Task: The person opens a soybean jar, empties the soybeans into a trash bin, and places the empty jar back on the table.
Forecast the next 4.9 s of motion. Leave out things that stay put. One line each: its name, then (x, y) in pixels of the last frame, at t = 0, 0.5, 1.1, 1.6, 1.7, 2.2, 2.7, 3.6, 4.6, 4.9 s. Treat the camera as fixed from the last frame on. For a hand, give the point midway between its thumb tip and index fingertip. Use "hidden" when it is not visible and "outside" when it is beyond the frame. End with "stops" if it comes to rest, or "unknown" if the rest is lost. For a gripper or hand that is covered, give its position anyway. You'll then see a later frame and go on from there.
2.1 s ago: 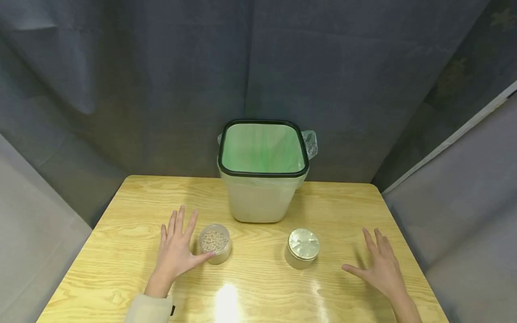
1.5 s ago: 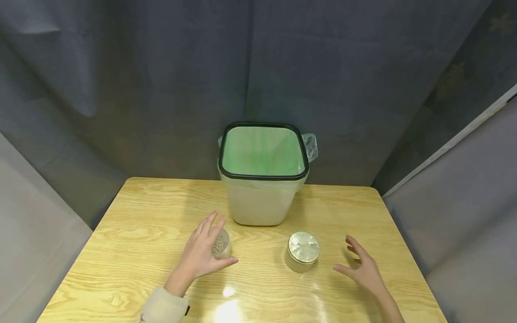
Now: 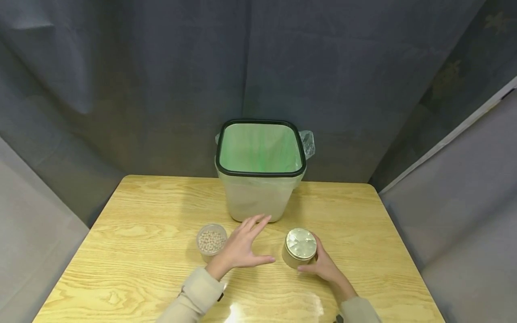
clear plastic jar: (298, 254) (299, 255) (304, 251) (310, 248) (309, 248) (310, 249) (306, 250) (304, 245) (305, 247) (307, 249)
left hand: (280, 234) (285, 232) (292, 229) (302, 235) (304, 237) (307, 243) (305, 245) (299, 236) (303, 238) (302, 242)

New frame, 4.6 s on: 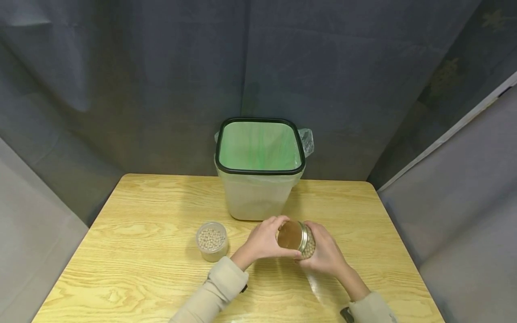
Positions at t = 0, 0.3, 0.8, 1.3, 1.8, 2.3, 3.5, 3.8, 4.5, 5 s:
left hand: (303, 235) (302, 240) (303, 237) (302, 241) (304, 238) (304, 241) (305, 241) (305, 237) (305, 245) (306, 242)

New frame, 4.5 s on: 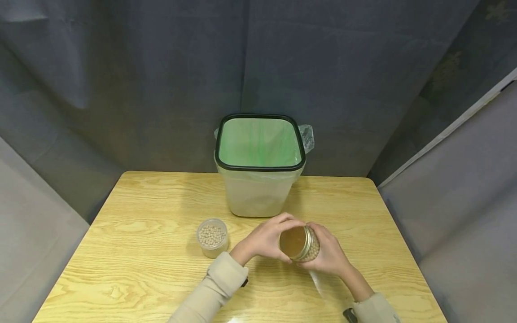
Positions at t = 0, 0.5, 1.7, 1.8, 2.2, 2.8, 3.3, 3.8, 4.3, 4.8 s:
clear plastic jar: (309, 246) (308, 245) (309, 245) (309, 246) (311, 238) (312, 238) (315, 236) (320, 235) (323, 234) (325, 234)
round gold metal lid: (293, 240) (294, 238) (293, 241) (292, 241) (290, 236) (285, 230) (279, 228) (276, 229) (273, 235) (272, 242)
left hand: (305, 242) (307, 239) (305, 242) (305, 242) (303, 236) (300, 229) (292, 228) (288, 229) (283, 233) (279, 240)
right hand: (307, 242) (308, 241) (306, 242) (306, 243) (312, 237) (315, 237) (321, 236) (326, 234) (329, 234) (330, 233)

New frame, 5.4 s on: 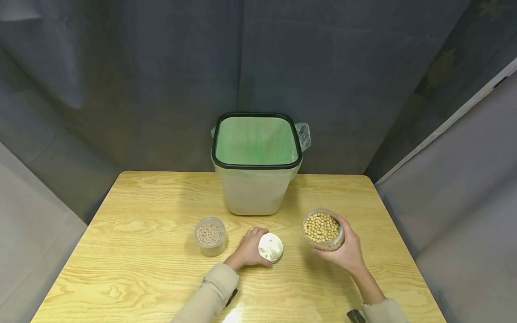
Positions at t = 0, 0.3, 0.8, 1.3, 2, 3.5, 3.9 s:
left hand: (278, 245) (278, 246) (280, 237) (281, 229) (273, 213) (229, 157) (231, 151)

